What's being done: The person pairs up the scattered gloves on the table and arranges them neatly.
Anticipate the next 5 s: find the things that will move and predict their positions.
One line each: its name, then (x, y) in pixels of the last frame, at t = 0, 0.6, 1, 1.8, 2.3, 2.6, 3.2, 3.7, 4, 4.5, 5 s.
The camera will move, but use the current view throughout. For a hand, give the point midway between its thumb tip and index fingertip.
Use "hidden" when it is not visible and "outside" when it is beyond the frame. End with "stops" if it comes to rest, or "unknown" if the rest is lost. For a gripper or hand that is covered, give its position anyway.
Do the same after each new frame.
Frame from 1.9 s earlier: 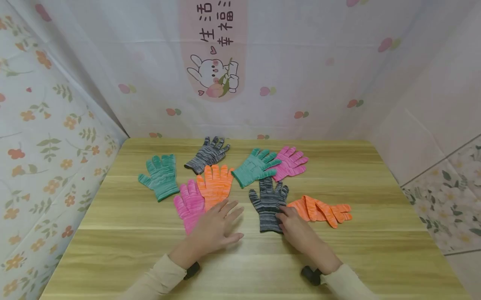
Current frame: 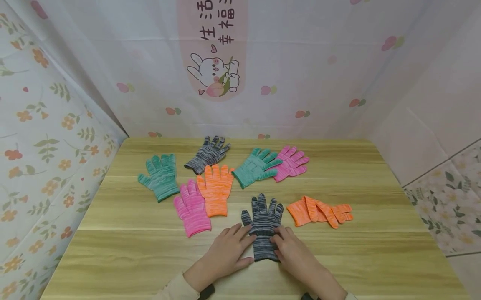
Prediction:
black and grey knit glove: (209, 155) (209, 155) (209, 155) (209, 155) (204, 155) (196, 155) (208, 155) (261, 213) (261, 219) stops
left hand: (258, 249) (245, 219) (218, 183) (195, 173) (193, 172) (191, 171) (205, 151) (260, 222) (261, 239) (264, 248) (261, 246)
right hand: (275, 249) (275, 248) (275, 248) (275, 247) (273, 245) (272, 244) (272, 243) (274, 243) (274, 242) (278, 227) (276, 227)

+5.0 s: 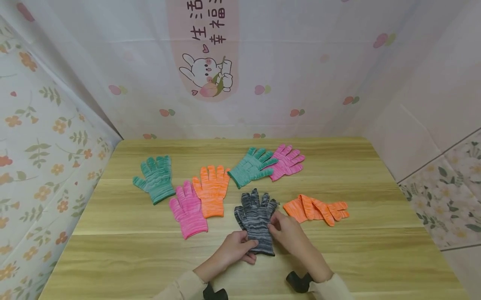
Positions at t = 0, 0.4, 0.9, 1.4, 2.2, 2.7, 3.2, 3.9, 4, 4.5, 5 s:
black and grey knit glove: (257, 226) (255, 225) (236, 221) (210, 217) (180, 220) (166, 223) (166, 220) (166, 221) (164, 219) (151, 211) (148, 206)
black and grey knit glove: (256, 222) (257, 222) (239, 219) (213, 217) (183, 219) (169, 221) (169, 218) (167, 219) (165, 218) (152, 210) (149, 205)
pink knit glove: (189, 210) (189, 210) (189, 210) (170, 183) (195, 166) stops
orange knit glove: (212, 191) (212, 191) (212, 191) (197, 173) (220, 160) stops
green knit glove: (156, 178) (156, 178) (156, 178) (147, 167) (146, 158) stops
left hand: (257, 246) (255, 244) (247, 248) (196, 199) (182, 231) (168, 231) (185, 217) (176, 252) (173, 252) (156, 241) (153, 234)
right hand: (272, 226) (271, 227) (251, 224) (225, 221) (192, 224) (184, 218) (189, 216) (186, 219) (185, 219) (194, 219) (195, 220)

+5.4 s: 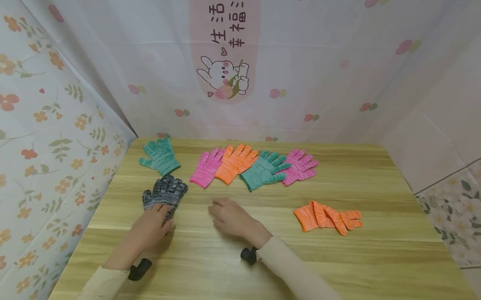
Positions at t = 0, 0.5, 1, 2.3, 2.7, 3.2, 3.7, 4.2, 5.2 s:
pink knit glove: (207, 167) (208, 166) (207, 171) (212, 201) (213, 202) (215, 208) (215, 216) stops
left hand: (174, 215) (206, 189) (208, 195) (215, 232) (211, 233) (208, 233) (207, 241) stops
right hand: (214, 214) (230, 199) (223, 201) (224, 207) (224, 211) (227, 216) (227, 226) (229, 222) (293, 183)

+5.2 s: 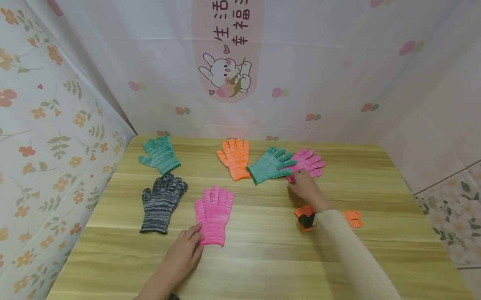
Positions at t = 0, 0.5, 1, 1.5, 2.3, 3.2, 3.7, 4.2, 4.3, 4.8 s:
pink knit glove: (307, 163) (306, 163) (305, 163) (299, 174) (227, 179) (214, 204) (214, 208) (213, 209) (213, 209) (213, 213)
right hand: (294, 183) (297, 182) (315, 167) (308, 158) (227, 159) (203, 223) (201, 236) (202, 239) (203, 239) (221, 228)

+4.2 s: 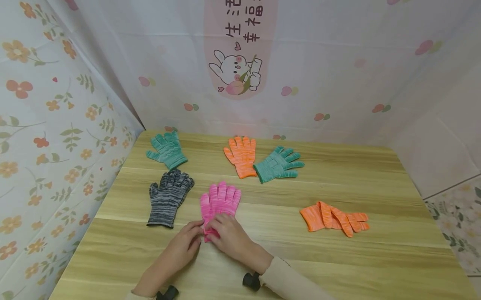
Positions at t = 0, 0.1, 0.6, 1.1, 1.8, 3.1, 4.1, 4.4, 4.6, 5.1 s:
pink knit glove: (218, 213) (218, 213) (219, 213) (220, 213) (219, 213) (221, 203) stops
orange knit glove: (334, 218) (334, 218) (334, 218) (334, 218) (334, 218) (334, 218) (334, 218) (334, 218) (345, 217) (339, 212)
left hand: (205, 238) (202, 239) (211, 237) (211, 239) (212, 240) (211, 227) (213, 226) (218, 225) (223, 226) (228, 227)
right hand: (208, 235) (209, 236) (227, 225) (229, 238) (227, 236) (226, 230) (254, 211) (296, 211) (311, 222) (322, 224)

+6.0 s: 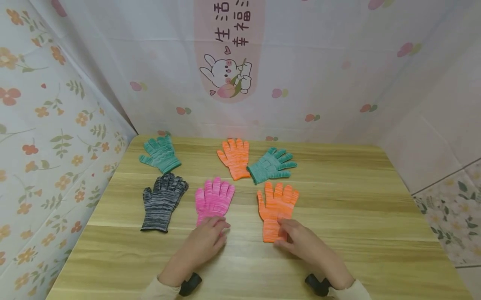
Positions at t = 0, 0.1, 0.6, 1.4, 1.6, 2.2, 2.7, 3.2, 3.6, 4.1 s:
orange knit glove: (276, 211) (275, 211) (276, 211) (271, 209) (269, 205) stops
left hand: (230, 233) (235, 235) (264, 235) (260, 224) (258, 220) (259, 222) stops
right hand: (281, 238) (280, 243) (281, 244) (275, 240) (273, 236) (273, 235) (274, 236) (266, 220) (250, 193) (245, 186)

